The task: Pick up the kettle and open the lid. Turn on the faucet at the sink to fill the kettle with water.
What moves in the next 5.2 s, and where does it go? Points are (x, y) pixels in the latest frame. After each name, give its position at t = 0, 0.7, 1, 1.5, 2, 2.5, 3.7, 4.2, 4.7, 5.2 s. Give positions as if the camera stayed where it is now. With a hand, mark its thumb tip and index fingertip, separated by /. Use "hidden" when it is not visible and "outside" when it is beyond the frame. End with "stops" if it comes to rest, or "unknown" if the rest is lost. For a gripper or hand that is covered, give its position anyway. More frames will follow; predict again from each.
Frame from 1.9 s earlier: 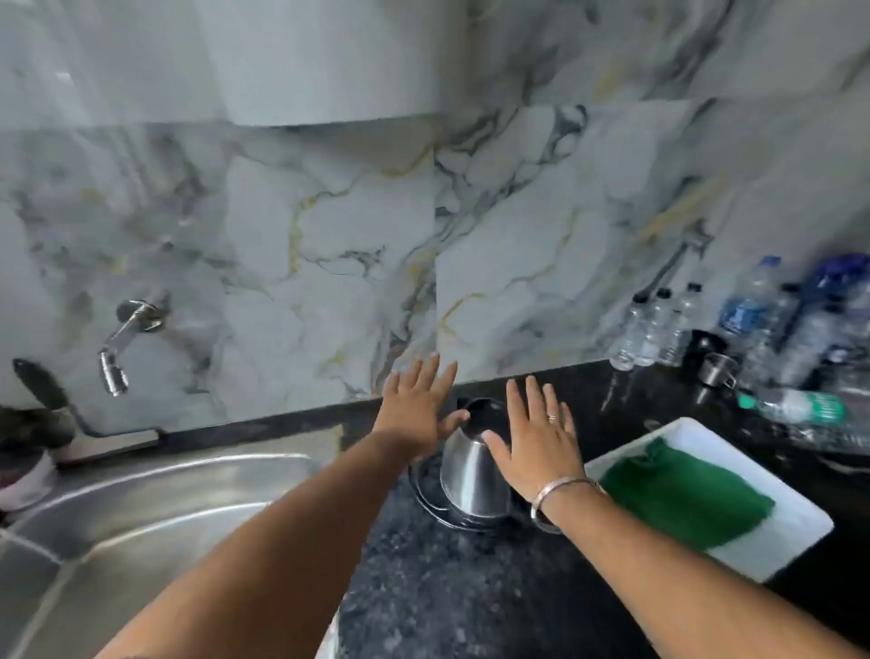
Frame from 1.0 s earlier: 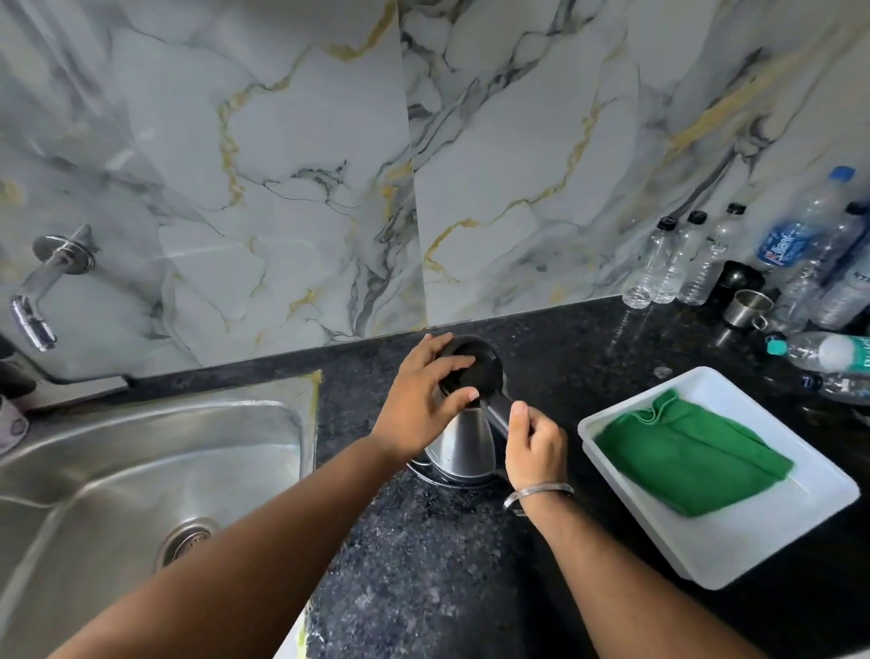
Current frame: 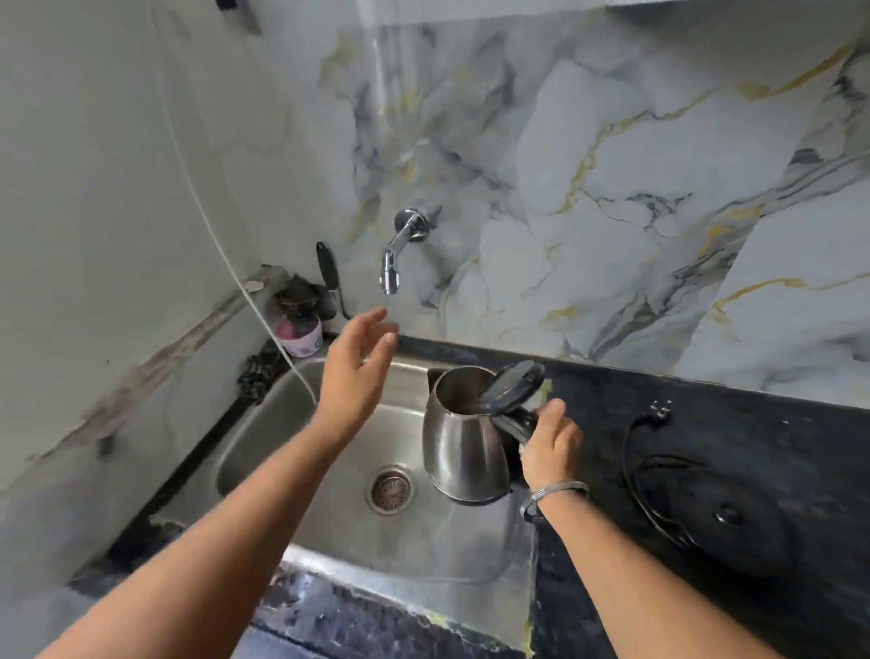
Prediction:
steel electric kettle with black lid: (466, 439) (404, 375) (399, 374) (391, 392) (393, 389) (397, 391) (396, 386) (397, 394) (396, 382) (394, 355)
left hand: (398, 337)/(393, 311) (405, 273)/(399, 274) (393, 279)/(414, 274) (397, 280)/(418, 283) (374, 391)/(370, 379) (398, 412)/(394, 384) (397, 399)/(394, 377) (393, 399)/(395, 385) (394, 390)/(396, 372) (396, 378)/(389, 340)
right hand: (559, 398)/(535, 433) (475, 351)/(462, 387) (468, 351)/(453, 382) (455, 364)/(445, 396) (464, 363)/(441, 385) (470, 355)/(440, 372) (467, 347)/(437, 369) (457, 348)/(450, 387) (460, 338)/(448, 381) (465, 327)/(442, 360)

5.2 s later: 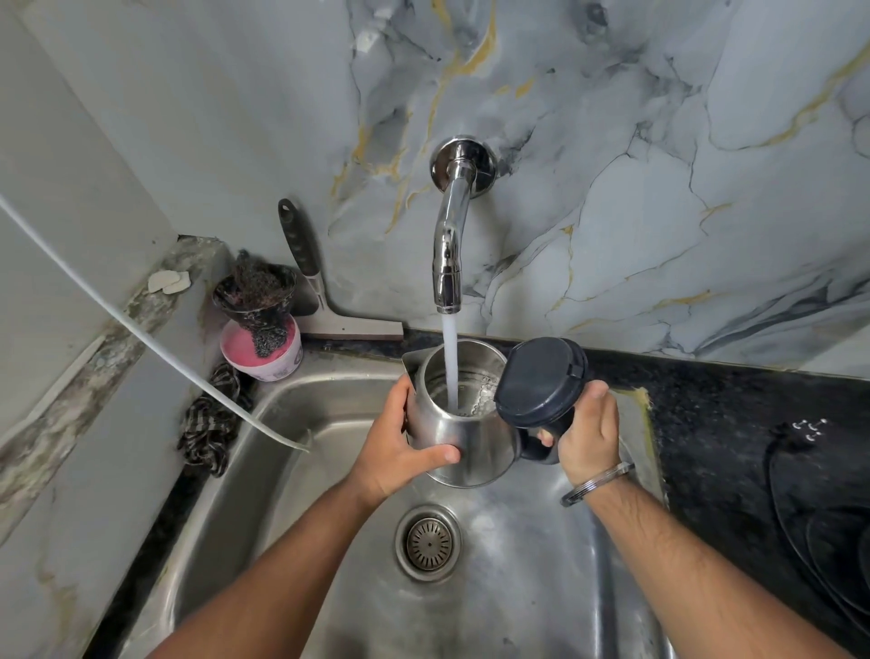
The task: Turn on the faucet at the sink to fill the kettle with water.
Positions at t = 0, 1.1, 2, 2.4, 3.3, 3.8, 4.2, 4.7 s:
steel electric kettle with black lid: (466, 421) (457, 436) (457, 439) (459, 438) (458, 442) stops
left hand: (462, 446)/(433, 371) (459, 461)/(425, 383) (457, 461)/(422, 383) (458, 461)/(425, 384) (457, 463)/(423, 388) (456, 459)/(424, 387) (448, 465)/(427, 394) (448, 466)/(421, 401)
right hand: (594, 367)/(537, 411) (594, 382)/(528, 424) (597, 384)/(524, 420) (599, 385)/(526, 419) (601, 387)/(524, 411) (598, 383)/(520, 403) (603, 384)/(520, 410) (595, 386)/(518, 413)

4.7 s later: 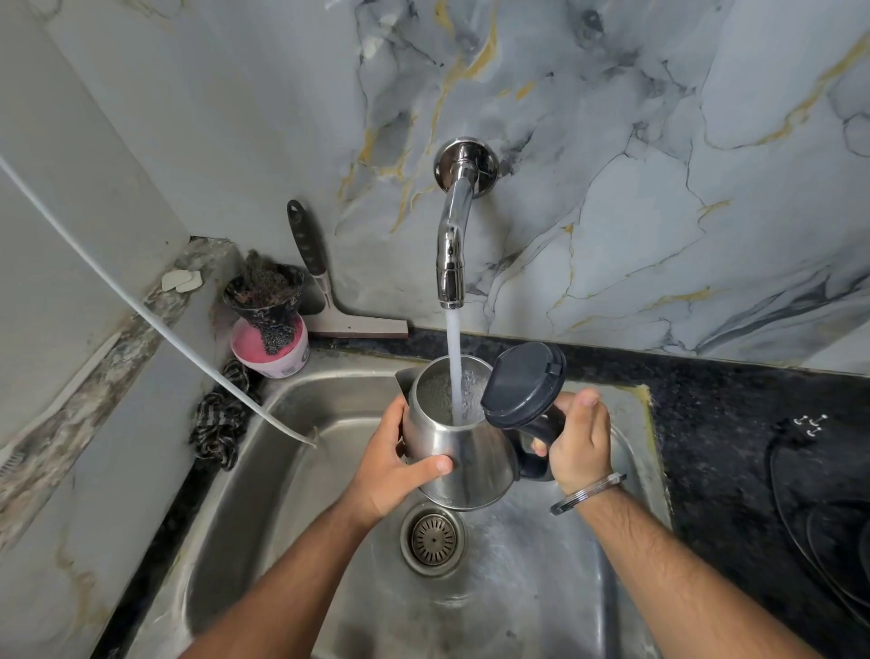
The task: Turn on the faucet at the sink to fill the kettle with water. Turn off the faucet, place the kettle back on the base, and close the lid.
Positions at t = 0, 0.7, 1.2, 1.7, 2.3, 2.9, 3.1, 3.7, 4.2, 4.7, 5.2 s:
steel electric kettle with black lid: (459, 438) (461, 434) (464, 433) (468, 440) (476, 444) (717, 573) outside outside outside outside outside
left hand: (451, 458)/(425, 396) (455, 453)/(433, 388) (457, 457)/(438, 392) (451, 283)/(468, 276) (477, 279)/(448, 276) (718, 492)/(633, 411) outside outside outside outside outside
right hand: (595, 378)/(520, 406) (597, 376)/(526, 406) (595, 372)/(527, 402) (600, 382)/(538, 416) (622, 393)/(551, 432) outside outside outside outside outside outside

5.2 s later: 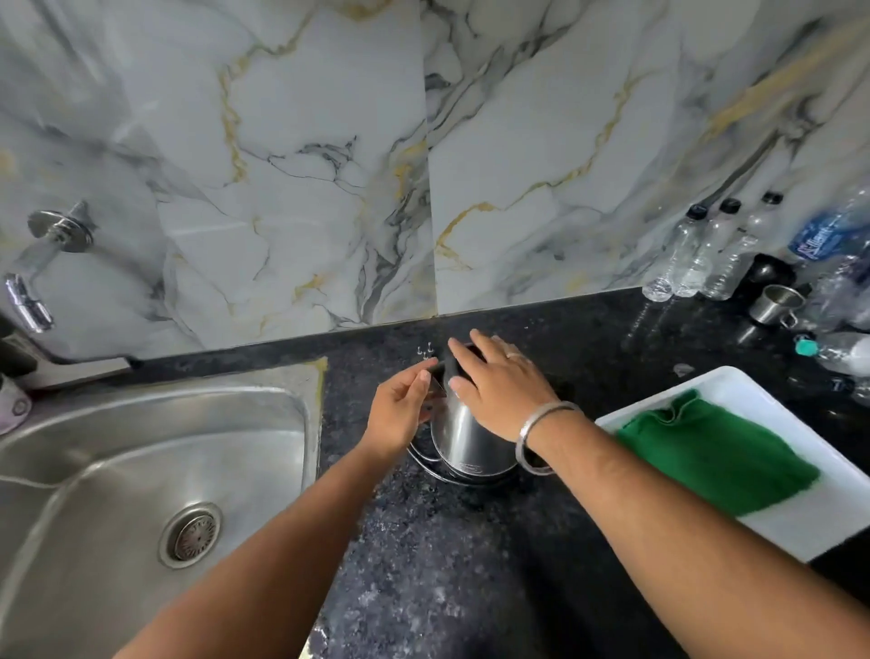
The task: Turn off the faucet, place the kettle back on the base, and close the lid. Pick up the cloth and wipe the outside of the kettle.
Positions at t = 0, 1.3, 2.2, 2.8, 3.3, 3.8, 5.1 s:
steel electric kettle with black lid: (476, 419) (480, 421) (501, 422) (501, 422) (501, 422) (501, 422) (469, 399)
green cloth: (720, 455) hidden (696, 455) (660, 444) (683, 429) (640, 341) (474, 431)
left hand: (428, 373)/(442, 363) (442, 385)/(443, 368) (539, 360)/(529, 326) (738, 503)/(719, 471) (688, 357)/(713, 364) (595, 305)/(583, 263) (504, 343)/(497, 321)
right hand: (454, 372)/(453, 335) (443, 382)/(463, 353) (683, 427)/(694, 403) (767, 491)/(783, 464) (785, 417)/(784, 403) (771, 308)/(708, 272) (493, 397)/(531, 380)

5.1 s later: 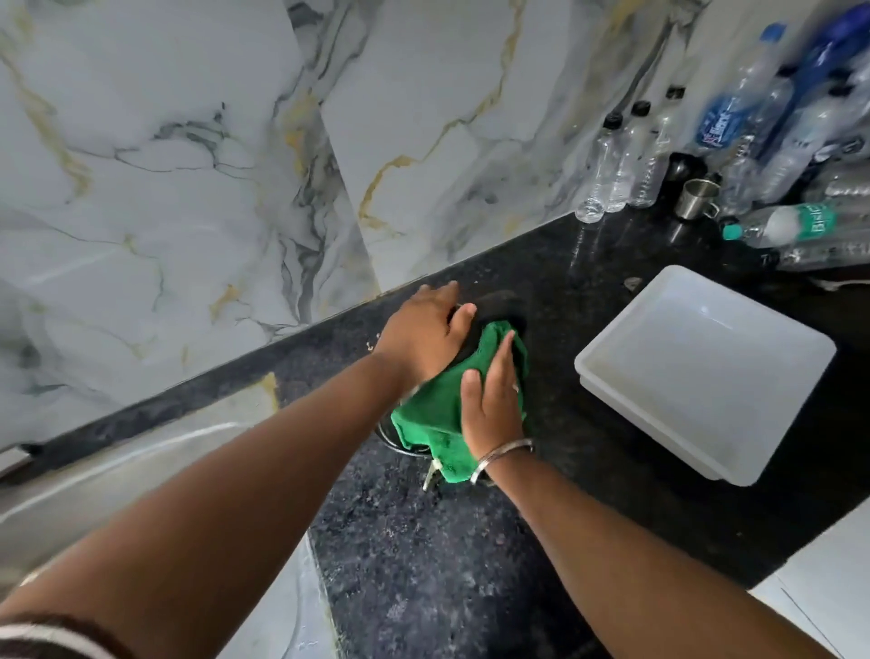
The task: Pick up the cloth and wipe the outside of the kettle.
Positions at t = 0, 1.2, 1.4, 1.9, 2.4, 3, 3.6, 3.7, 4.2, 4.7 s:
steel electric kettle with black lid: (442, 374) (442, 382) (435, 379) (424, 389) (426, 390) (431, 387) (436, 391) (437, 395) (419, 397) (422, 396)
green cloth: (455, 404) (466, 390) (474, 407) (462, 390) (467, 396) (471, 403) (494, 410) (494, 428) (462, 405) (457, 398)
left hand: (466, 305)/(450, 284) (424, 299)/(396, 329) (420, 313)/(388, 336) (441, 295)/(425, 268) (407, 280)/(382, 272) (401, 283)/(368, 280) (407, 287)/(371, 295) (420, 316)/(373, 330) (426, 360)/(402, 296) (438, 379)/(396, 298)
right hand: (470, 366)/(501, 336) (458, 375)/(477, 324) (473, 354)/(460, 351) (457, 327)/(438, 310) (483, 386)/(467, 348) (477, 353)/(460, 328) (516, 372)/(494, 386) (524, 386)/(507, 378) (456, 383)/(476, 348) (475, 349)/(470, 330)

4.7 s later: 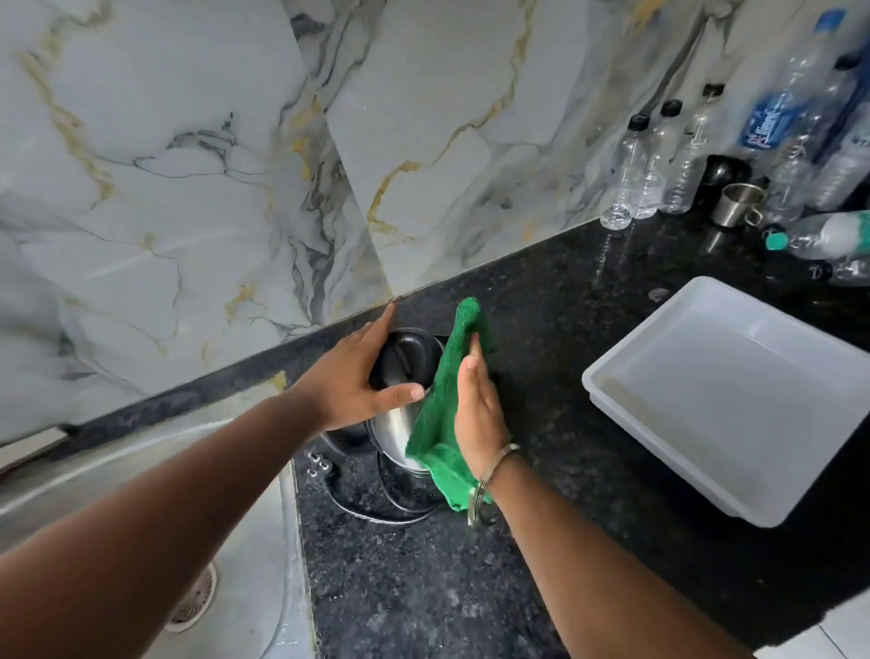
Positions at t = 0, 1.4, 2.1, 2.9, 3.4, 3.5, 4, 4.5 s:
green cloth: (449, 408) (474, 397) (467, 328) (432, 306) (499, 361) (528, 343) (742, 349) (746, 278)
left hand: (423, 387)/(391, 303) (427, 397)/(354, 323) (427, 399)/(366, 319) (425, 394)/(348, 316) (420, 386)/(348, 304) (415, 339)/(360, 286) (705, 269)/(682, 271) (713, 240)/(702, 247)
right hand: (468, 358)/(467, 338) (441, 324)/(423, 342) (455, 247)/(455, 272) (418, 255)/(414, 289) (489, 303)/(483, 331) (536, 279)/(519, 310) (773, 327)/(731, 290) (832, 240)/(793, 226)

